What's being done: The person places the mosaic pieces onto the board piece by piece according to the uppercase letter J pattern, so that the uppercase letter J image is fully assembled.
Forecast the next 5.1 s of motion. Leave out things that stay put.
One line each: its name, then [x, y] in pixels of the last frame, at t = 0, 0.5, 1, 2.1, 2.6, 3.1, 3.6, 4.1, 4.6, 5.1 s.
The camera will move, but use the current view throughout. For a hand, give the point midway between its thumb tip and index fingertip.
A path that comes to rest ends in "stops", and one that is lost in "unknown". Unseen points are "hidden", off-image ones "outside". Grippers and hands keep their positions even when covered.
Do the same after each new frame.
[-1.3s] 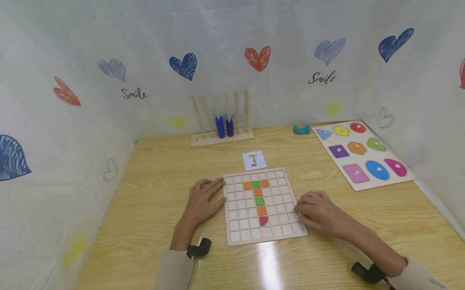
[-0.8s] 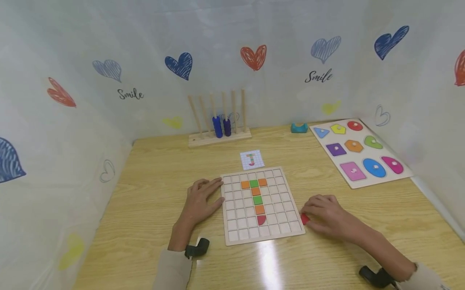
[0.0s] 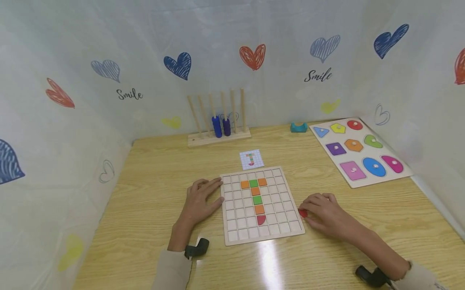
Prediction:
red quarter-circle mosaic piece: [303, 213] [303, 213] [302, 210] [284, 208] [277, 211] [271, 214] [263, 216] [259, 218] [252, 222] [251, 221]
right hand: [302, 217] [303, 216] [302, 214] [284, 214] [277, 216] [270, 219] [262, 221] [256, 224] [250, 226] [250, 226]

